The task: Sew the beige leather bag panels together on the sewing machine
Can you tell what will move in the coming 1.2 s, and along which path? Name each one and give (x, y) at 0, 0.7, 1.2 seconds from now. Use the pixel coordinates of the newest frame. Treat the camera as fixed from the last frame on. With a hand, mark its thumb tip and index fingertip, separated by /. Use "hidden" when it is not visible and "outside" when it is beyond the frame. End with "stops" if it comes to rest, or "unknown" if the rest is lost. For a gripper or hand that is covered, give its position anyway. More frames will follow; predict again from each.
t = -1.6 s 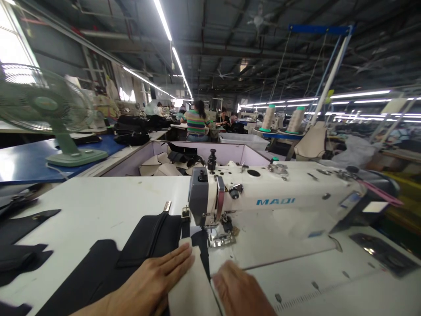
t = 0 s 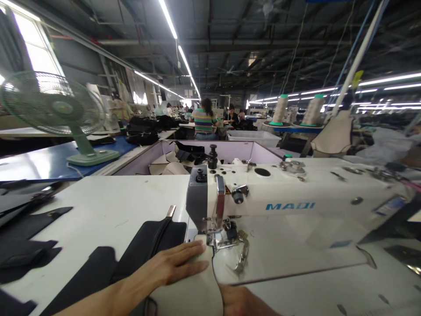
left hand: (189, 274)/(207, 264) (186, 265)/(204, 257) (189, 277)/(208, 259)
right hand: (209, 312)/outside (210, 313)/outside outside

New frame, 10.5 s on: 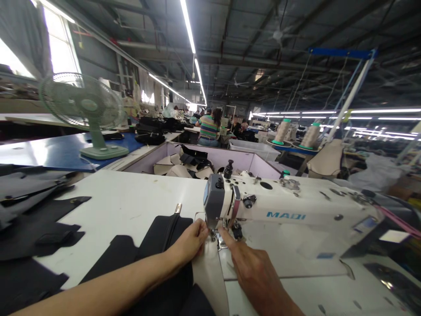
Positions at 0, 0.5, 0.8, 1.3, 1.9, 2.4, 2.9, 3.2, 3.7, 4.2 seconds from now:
beige and black leather bag panel: (207, 279) (206, 279) (206, 280) (208, 280) (211, 275) (209, 278) (214, 303) (209, 291) (205, 285) (207, 281)
right hand: (240, 252)/(221, 231) (239, 249)/(219, 229) (238, 246)/(219, 229) (240, 249)/(219, 228) (237, 248)/(218, 228) (233, 262)/(225, 251) (225, 271)/(225, 280) (232, 265)/(233, 276) (232, 235)/(233, 243) (230, 236)/(231, 246)

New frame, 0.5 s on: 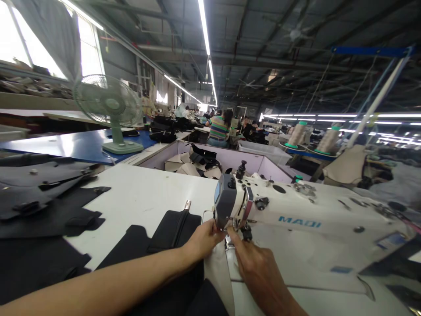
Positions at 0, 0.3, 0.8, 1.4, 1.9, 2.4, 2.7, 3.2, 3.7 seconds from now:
beige and black leather bag panel: (214, 277) (213, 277) (216, 278) (218, 274) (217, 277) (223, 301) (216, 289) (212, 283) (214, 278)
right hand: (247, 251)/(229, 229) (247, 248)/(228, 229) (248, 251)/(229, 228) (245, 250)/(227, 228) (242, 263)/(233, 252) (233, 270)/(233, 280) (240, 266)/(240, 278) (240, 236)/(240, 245) (237, 238)/(238, 247)

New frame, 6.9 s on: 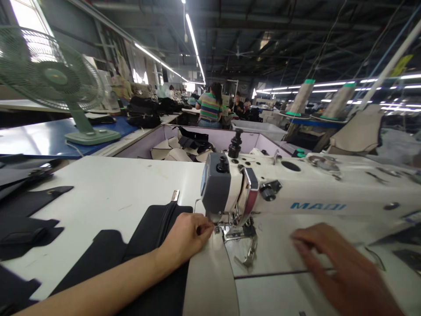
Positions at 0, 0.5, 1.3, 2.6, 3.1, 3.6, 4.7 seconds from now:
left hand: (209, 227)/(208, 239) (211, 228)/(213, 236) (215, 235)/(215, 231) (217, 237)/(223, 231) (209, 227)/(209, 237) (207, 227)/(204, 237) (209, 226)/(204, 236)
right hand: (284, 244)/(277, 242) (227, 228)/(229, 238) (230, 230)/(229, 238) (224, 233)/(223, 238) (226, 229)/(228, 235) (227, 228)/(228, 233) (226, 227)/(230, 237)

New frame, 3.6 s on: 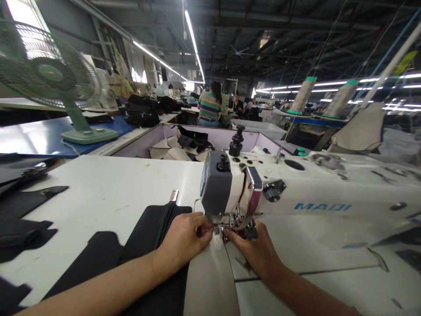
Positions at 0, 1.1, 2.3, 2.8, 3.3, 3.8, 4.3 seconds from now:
beige and black leather bag panel: (210, 279) (211, 279) (210, 279) (210, 281) (209, 280) (211, 285) (212, 291)
left hand: (207, 228)/(203, 238) (209, 227)/(203, 238) (208, 229)/(205, 240) (209, 227)/(202, 239) (211, 228)/(204, 240) (192, 249)/(217, 253) (208, 261)/(228, 251)
right hand: (227, 229)/(228, 234) (226, 228)/(230, 239) (226, 228)/(228, 236) (226, 231)/(224, 234) (228, 229)/(226, 234) (271, 239)/(272, 243) (264, 273)/(253, 268)

